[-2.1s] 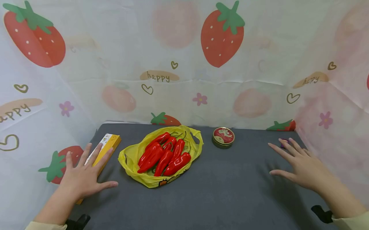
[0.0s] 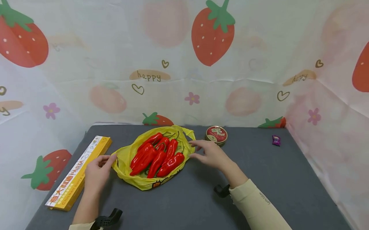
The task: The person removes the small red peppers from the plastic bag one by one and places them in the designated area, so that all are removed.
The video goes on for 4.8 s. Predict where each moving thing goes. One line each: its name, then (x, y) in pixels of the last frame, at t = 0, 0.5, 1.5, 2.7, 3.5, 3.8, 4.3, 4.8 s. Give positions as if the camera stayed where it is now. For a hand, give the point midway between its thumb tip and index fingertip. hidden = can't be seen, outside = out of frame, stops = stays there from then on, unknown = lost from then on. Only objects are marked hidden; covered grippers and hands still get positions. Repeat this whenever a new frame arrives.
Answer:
small red pepper: (171, 165) (171, 165) (168, 166) (192, 156) (235, 163) (248, 165) (270, 167) (284, 171)
right hand: (187, 148) (180, 151) (173, 153) (189, 141) (228, 146) (240, 147) (258, 150) (271, 153)

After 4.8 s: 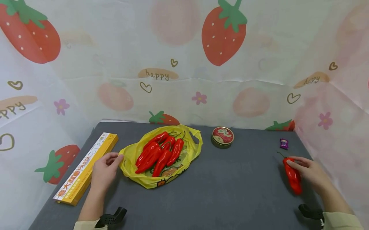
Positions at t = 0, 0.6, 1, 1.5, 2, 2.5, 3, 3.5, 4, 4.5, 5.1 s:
right hand: (279, 157) (276, 161) (277, 158) (275, 149) (255, 142) (226, 142) (205, 140) (189, 141) (180, 139) (176, 137) (173, 140)

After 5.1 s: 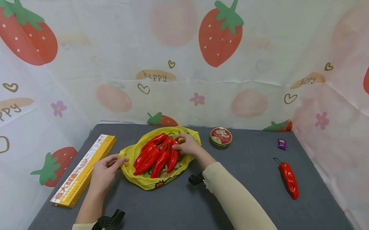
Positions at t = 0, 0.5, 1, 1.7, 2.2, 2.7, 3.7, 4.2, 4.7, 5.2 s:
small red pepper: (173, 156) (175, 154) (186, 153) (211, 153) (239, 160) (259, 164) (277, 176) stops
right hand: (171, 141) (172, 137) (181, 136) (204, 136) (230, 141) (251, 146) (265, 157) (266, 159) (265, 160) (264, 155)

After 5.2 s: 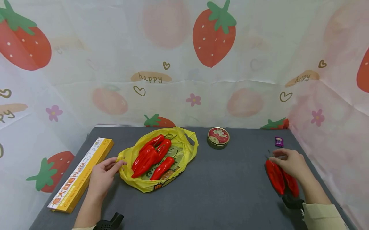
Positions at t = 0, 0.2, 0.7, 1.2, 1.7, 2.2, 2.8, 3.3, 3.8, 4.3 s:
right hand: (261, 153) (256, 150) (238, 141) (219, 140) (204, 141) (191, 144) (179, 147) (170, 154) (166, 160) (168, 157)

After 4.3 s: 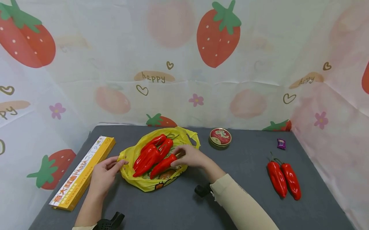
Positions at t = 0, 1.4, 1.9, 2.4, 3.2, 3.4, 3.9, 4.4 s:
small red pepper: (164, 165) (210, 160) (224, 163) (239, 164) (259, 173) (262, 174) (268, 175) (268, 176)
right hand: (170, 157) (204, 143) (220, 144) (233, 146) (249, 155) (251, 155) (255, 156) (254, 158)

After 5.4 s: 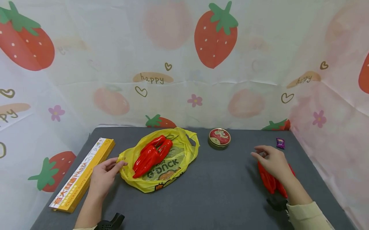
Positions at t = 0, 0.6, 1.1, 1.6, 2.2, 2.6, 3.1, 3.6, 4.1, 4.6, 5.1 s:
small red pepper: (147, 164) (147, 164) (147, 164) (147, 164) (147, 164) (147, 164) (147, 164) (148, 162) (149, 154) (165, 150) (185, 156)
right hand: (246, 149) (220, 144) (200, 144) (186, 143) (171, 144) (160, 145) (155, 151) (154, 150) (158, 142) (170, 131) (183, 136)

